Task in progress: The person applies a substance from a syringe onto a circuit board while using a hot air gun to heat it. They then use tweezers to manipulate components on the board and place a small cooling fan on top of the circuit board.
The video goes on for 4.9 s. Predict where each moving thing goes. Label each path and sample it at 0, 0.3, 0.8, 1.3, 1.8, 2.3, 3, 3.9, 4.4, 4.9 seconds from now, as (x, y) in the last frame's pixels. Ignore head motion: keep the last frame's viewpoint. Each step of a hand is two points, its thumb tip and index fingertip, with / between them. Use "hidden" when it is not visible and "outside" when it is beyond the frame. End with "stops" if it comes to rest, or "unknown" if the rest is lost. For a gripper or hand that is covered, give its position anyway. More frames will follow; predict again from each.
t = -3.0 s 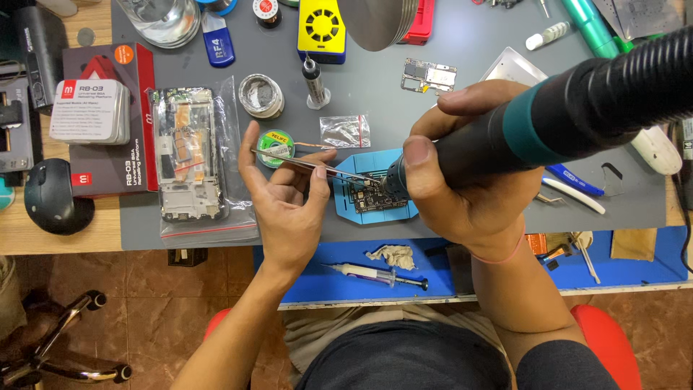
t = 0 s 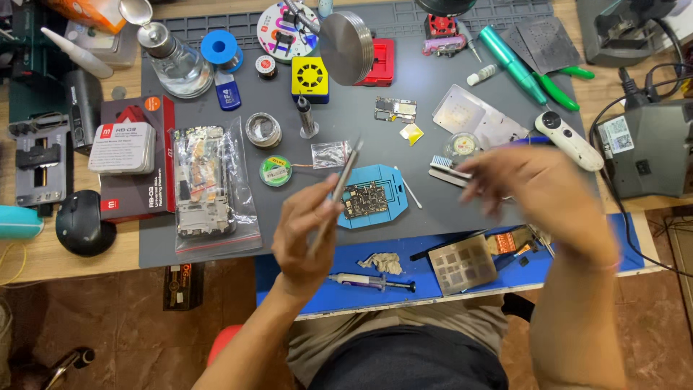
straight metal tweezers: (339, 190) (423, 222) (487, 125) (423, 163) (415, 173) (416, 175) (403, 165) stops
small red cooling fan with pink battery: (442, 31) (442, 31) (442, 31) (442, 31) (442, 31) (442, 31) (442, 31) (410, 168) (365, 218) (365, 215)
left hand: (344, 211)/(339, 208) (407, 252)/(405, 231) (372, 232)/(345, 166) (369, 234)/(340, 164) (368, 236)/(341, 166) (370, 237)/(340, 163) (320, 194)/(311, 166) (339, 205)/(334, 180) (368, 246)/(356, 184) (370, 243)/(357, 188)
right hand: (509, 144)/(485, 159) (433, 204)/(411, 212) (495, 131)/(486, 121) (432, 172)/(425, 164) (422, 180)/(421, 174) (434, 176)/(430, 170) (487, 123)/(492, 99) (419, 198)/(391, 137) (378, 244)/(356, 196) (380, 239)/(357, 198)

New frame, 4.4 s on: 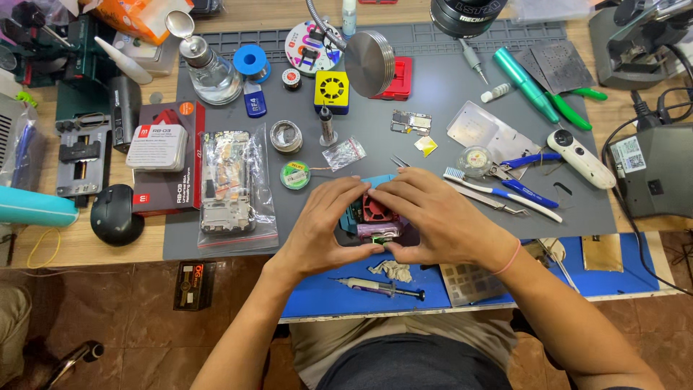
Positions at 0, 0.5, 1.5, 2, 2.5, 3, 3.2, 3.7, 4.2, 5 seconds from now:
right hand: (388, 244)/(370, 195) (391, 239)/(371, 197) (390, 241)/(379, 194) (442, 197)/(436, 181) (439, 194)/(433, 182) (434, 199)/(432, 184) (418, 218)/(421, 186) (386, 243)/(377, 195) stops

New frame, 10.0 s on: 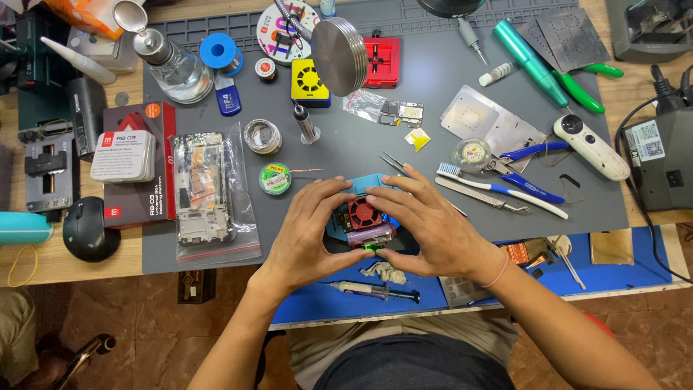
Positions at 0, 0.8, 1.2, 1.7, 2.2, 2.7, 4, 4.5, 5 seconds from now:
left hand: (370, 251)/(357, 195) (370, 251)/(357, 196) (370, 251)/(356, 197) (371, 251)/(356, 198) (370, 250)/(355, 198) (370, 249)/(353, 197) (358, 231)/(346, 190) stops
right hand: (376, 249)/(364, 199) (376, 248)/(365, 198) (375, 251)/(363, 200) (377, 254)/(367, 203) (380, 247)/(376, 196) (383, 234)/(386, 190) (375, 223)/(365, 195) (375, 230)/(361, 197) (370, 229)/(367, 184)

